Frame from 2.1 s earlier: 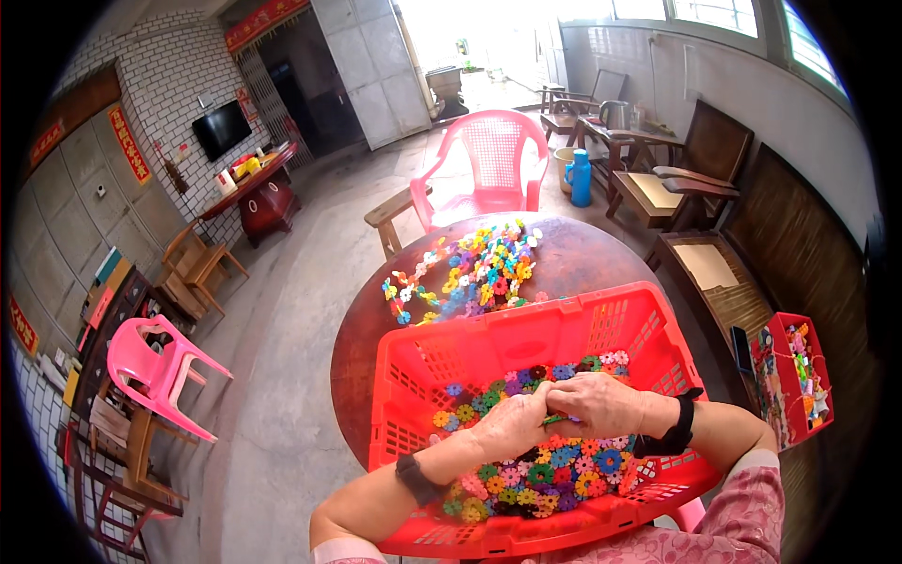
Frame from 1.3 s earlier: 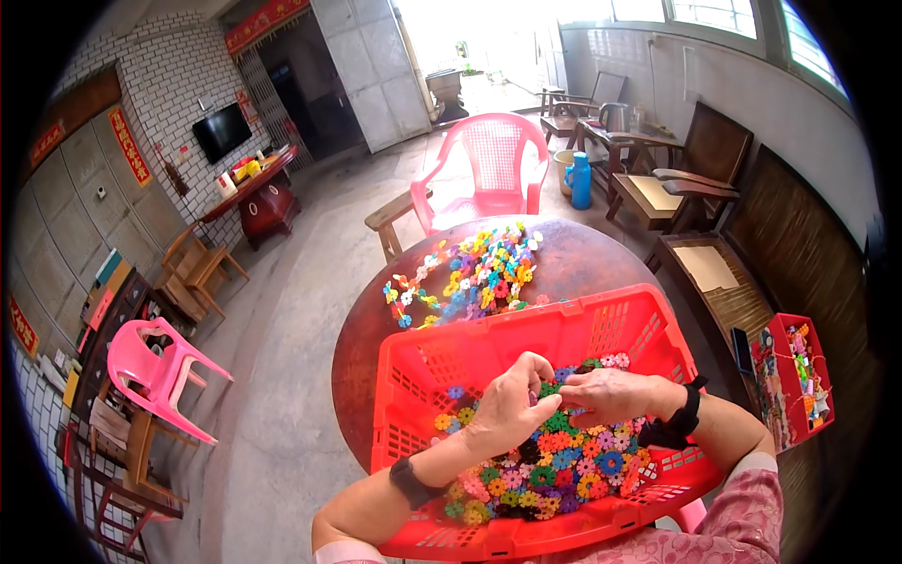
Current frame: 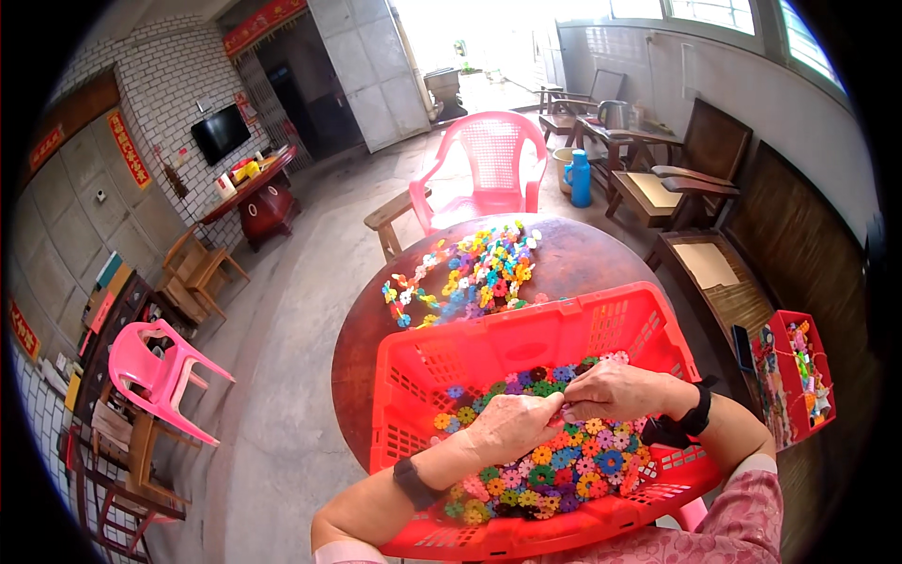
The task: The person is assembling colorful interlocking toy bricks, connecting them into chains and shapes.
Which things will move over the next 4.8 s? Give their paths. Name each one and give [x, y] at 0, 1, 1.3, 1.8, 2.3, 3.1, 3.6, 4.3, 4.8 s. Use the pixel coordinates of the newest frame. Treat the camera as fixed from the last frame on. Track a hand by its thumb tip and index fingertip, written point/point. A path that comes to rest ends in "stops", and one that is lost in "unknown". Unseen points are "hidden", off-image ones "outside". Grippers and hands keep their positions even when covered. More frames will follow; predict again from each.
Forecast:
small cluster of flower-shaped bricks: [564, 409] [577, 395] [571, 393] [561, 388] [551, 384] [564, 406] [574, 405] [558, 395] [570, 414]
left hand: [560, 422]/[547, 407] [554, 403]/[561, 378] [555, 419]/[557, 375] [548, 397]/[554, 358] [570, 390]/[553, 353] [561, 420]/[560, 412] [562, 411]/[568, 414] [561, 399]/[564, 369] [559, 428]/[558, 425]
right hand: [567, 421]/[574, 406] [580, 404]/[577, 400] [558, 424]/[561, 406] [561, 440]/[561, 422] [554, 387]/[554, 380] [565, 400]/[568, 415] [571, 397]/[572, 414] [562, 400]/[565, 387] [570, 419]/[570, 415]

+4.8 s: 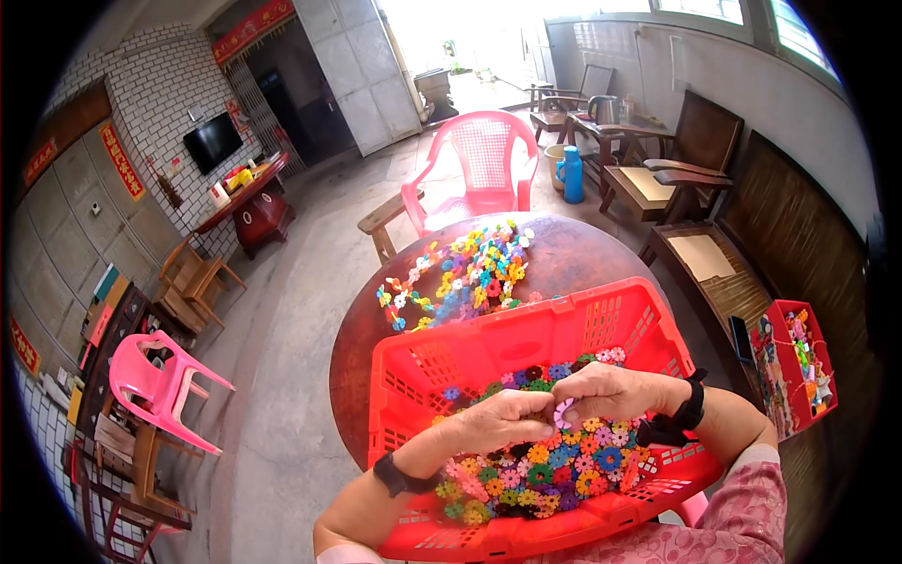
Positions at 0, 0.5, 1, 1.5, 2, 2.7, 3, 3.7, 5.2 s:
red plastic basket of toy bricks: [530, 415] [530, 415] [530, 415] [530, 415] [530, 415] [530, 415] [530, 415] [530, 415] [542, 433]
small cluster of flower-shaped bricks: [564, 413] [548, 396] hidden hidden hidden hidden hidden hidden hidden
left hand: [553, 427]/[552, 424] [556, 405]/[553, 367] [566, 419]/[550, 349] [568, 430]/[565, 369] [566, 423]/[566, 357] [534, 375]/[536, 339] [503, 370]/[509, 342] [474, 310]/[478, 297] [417, 356]/[418, 347]
right hand: [563, 418]/[564, 414] [549, 404]/[569, 386] [546, 408]/[542, 400] [547, 419]/[547, 410] [554, 416]/[560, 412] [576, 422]/[564, 410] [587, 495]/[595, 488] [562, 461]/[551, 448] [630, 319]/[612, 281]

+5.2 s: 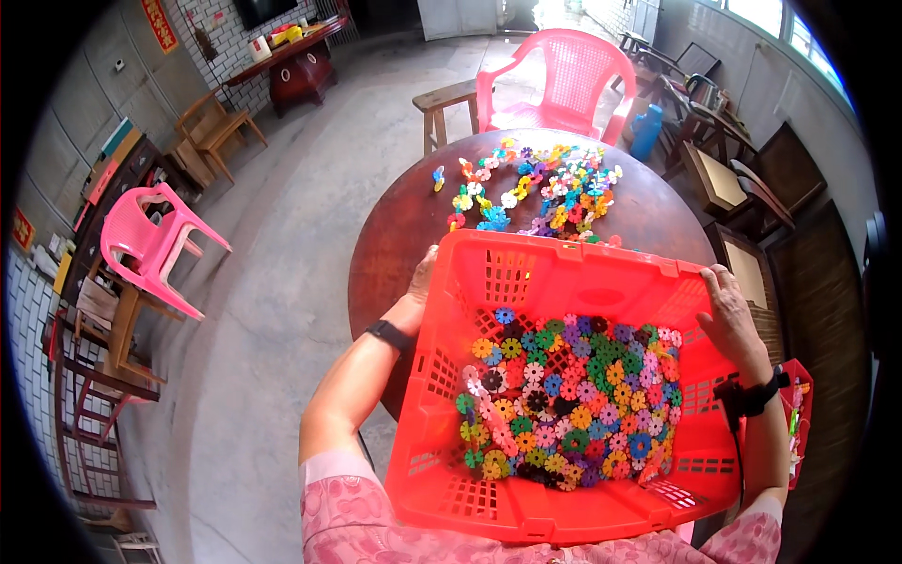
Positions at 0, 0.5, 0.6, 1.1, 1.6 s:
blue, white and multicolor brick chain: [479, 214] [430, 129] [482, 104] [693, 285] [664, 334]
left hand: [468, 260]/[470, 249] [417, 193]/[414, 171] [456, 173]/[460, 145] [614, 423]/[655, 373] [450, 248]/[447, 214]
right hand: [704, 312]/[705, 267] [700, 314]/[704, 269] [694, 315]/[706, 260] [671, 316]/[661, 275] [650, 365]/[653, 343]

